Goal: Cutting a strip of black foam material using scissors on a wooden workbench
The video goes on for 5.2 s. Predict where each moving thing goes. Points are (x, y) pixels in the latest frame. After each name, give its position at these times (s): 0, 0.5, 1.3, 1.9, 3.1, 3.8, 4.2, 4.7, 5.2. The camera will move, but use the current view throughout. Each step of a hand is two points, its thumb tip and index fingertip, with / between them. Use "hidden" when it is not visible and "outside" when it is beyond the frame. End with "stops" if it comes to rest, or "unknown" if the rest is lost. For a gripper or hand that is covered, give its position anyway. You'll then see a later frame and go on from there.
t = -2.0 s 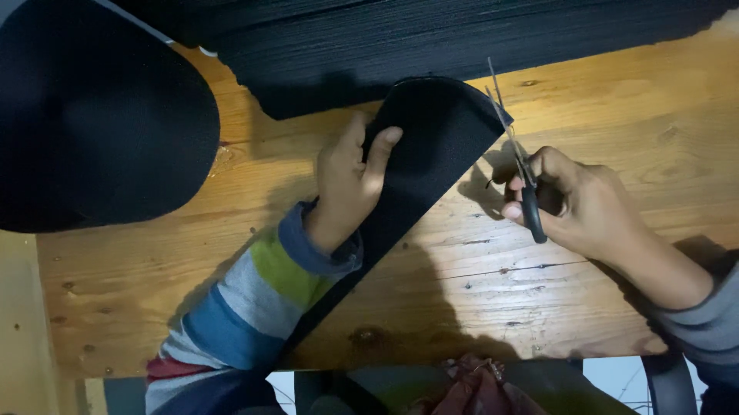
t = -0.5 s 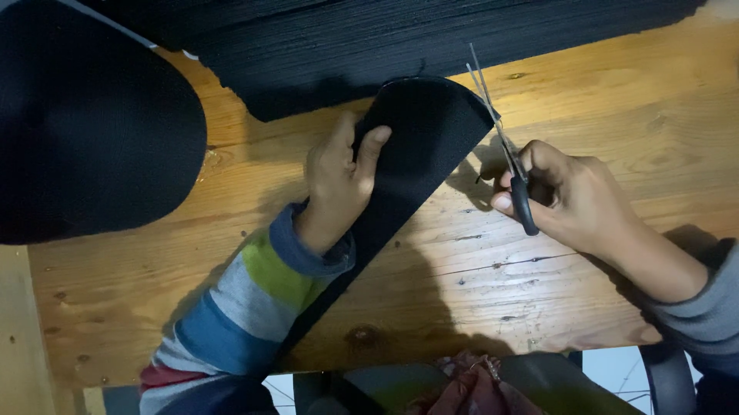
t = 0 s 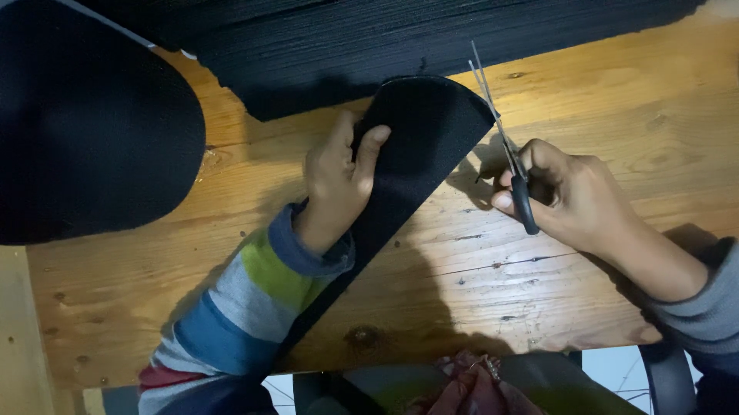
left hand: (380, 131)/(368, 137) (380, 131)/(366, 139) (379, 130)/(365, 144) (379, 130)/(363, 145) (379, 130)/(360, 148) (379, 129)/(355, 151) (381, 129)/(360, 147) (379, 127)/(363, 140) (379, 128)/(364, 142)

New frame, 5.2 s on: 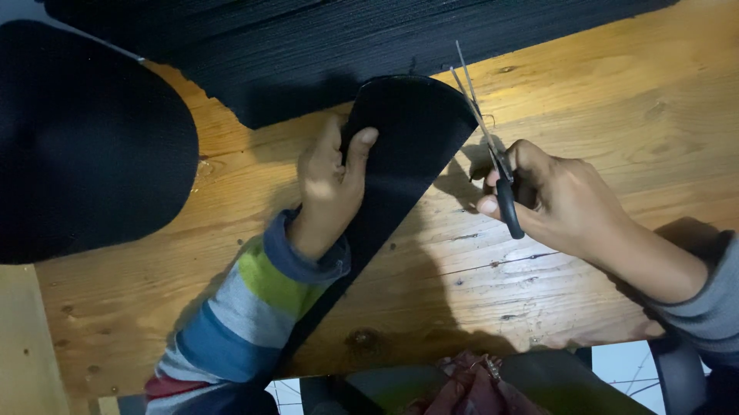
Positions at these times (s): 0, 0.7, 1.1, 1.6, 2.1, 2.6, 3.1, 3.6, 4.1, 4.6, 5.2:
black-handled scissors: (493, 151) (493, 149) (498, 143) (503, 139) (505, 141) (503, 142) (509, 150) (503, 151) stops
left hand: (367, 133)/(354, 147) (367, 134)/(353, 146) (371, 134)/(351, 155) (370, 137)/(363, 124) (374, 136)/(365, 118) (371, 139)/(365, 125) (372, 134)/(360, 134) (378, 136)/(358, 128) (376, 134)/(356, 149) (380, 133)/(358, 146) (377, 135)/(358, 143)
right hand: (483, 209)/(506, 183) (484, 202)/(508, 186) (487, 197)/(504, 186) (486, 196)/(499, 185) (489, 195)/(502, 187) (485, 195)/(499, 192) (503, 203)/(501, 197) (500, 204)/(500, 202) stops

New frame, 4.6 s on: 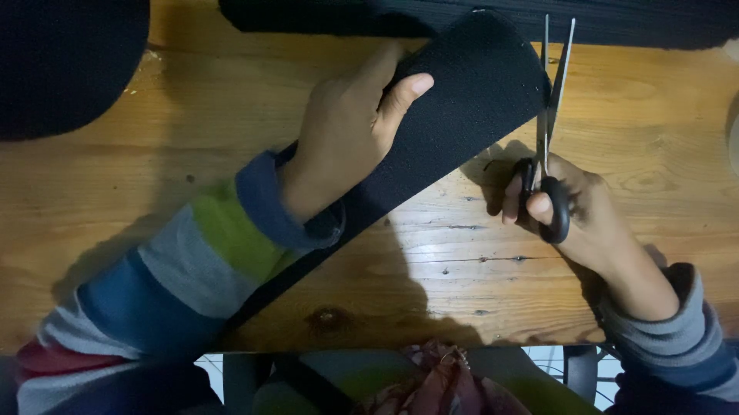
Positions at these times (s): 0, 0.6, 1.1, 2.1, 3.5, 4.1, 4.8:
right hand: (529, 200)/(511, 203) (536, 200)/(516, 201) (531, 200)/(541, 185) (522, 202)/(543, 172) (536, 206)/(554, 168) (531, 205)/(556, 166) (529, 205)/(553, 176)

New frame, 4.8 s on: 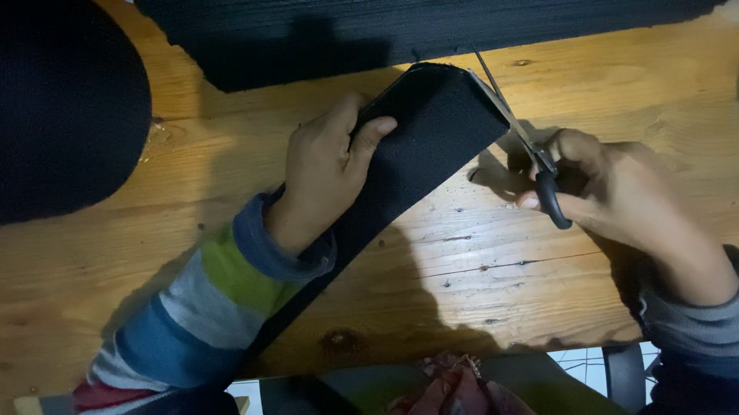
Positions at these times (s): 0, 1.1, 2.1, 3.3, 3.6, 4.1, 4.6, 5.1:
black-handled scissors: (531, 146) (529, 146) (563, 122) (567, 102) (597, 79) (571, 120) (513, 160) (503, 166)
black foam strip: (367, 211) (366, 210) (365, 209) (361, 216) (361, 219) (359, 226) (357, 221) (359, 215)
left hand: (386, 123)/(353, 138) (385, 121)/(357, 132) (385, 120)/(360, 132) (387, 116)/(375, 90) (383, 115)/(370, 108) (380, 118)/(356, 111) (371, 118)/(349, 125) (377, 116)/(359, 102)
right hand: (525, 210)/(547, 177) (528, 212)/(556, 177) (547, 177)/(576, 175) (553, 156)/(576, 117) (630, 122)/(628, 75) (552, 180)/(554, 155) (510, 221)/(494, 206) (503, 226)/(483, 227)

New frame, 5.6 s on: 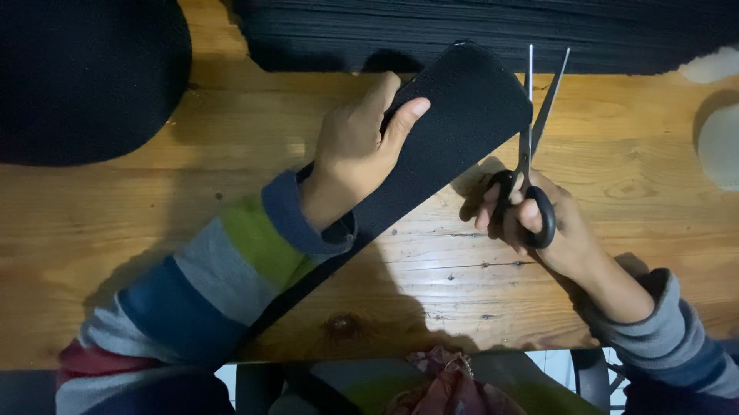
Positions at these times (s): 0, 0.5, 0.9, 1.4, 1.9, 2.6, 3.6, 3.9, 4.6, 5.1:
right hand: (528, 211)/(497, 201) (531, 209)/(520, 255) (527, 207)/(515, 220) (527, 208)/(491, 221) (522, 205)/(491, 213) (517, 203)/(497, 205) (518, 204)/(495, 203) (518, 204)/(495, 203) (519, 202)/(496, 214) (515, 199)/(495, 199)

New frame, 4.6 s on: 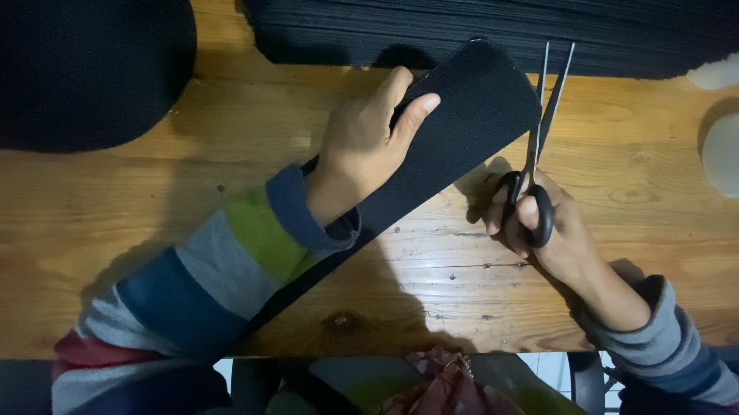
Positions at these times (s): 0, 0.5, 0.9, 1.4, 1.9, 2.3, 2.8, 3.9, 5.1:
black-handled scissors: (531, 161) (530, 161) (529, 160) (531, 158) (544, 153) (532, 160) (533, 159) (530, 156) (601, 139)
left hand: (432, 101)/(409, 95) (431, 101)/(409, 94) (432, 100)/(411, 92) (431, 101)/(406, 99) (431, 102)/(411, 91) (432, 102)/(411, 93) (431, 102)/(407, 97) (433, 101)/(410, 93) (430, 83)/(422, 78)
right hand: (528, 203)/(502, 215) (523, 200)/(501, 200) (525, 200)/(500, 199) (517, 200)/(503, 201) (522, 189)/(515, 195) (519, 204)/(507, 201) (522, 202)/(506, 203) (512, 194)/(509, 199) (574, 173)/(595, 180)

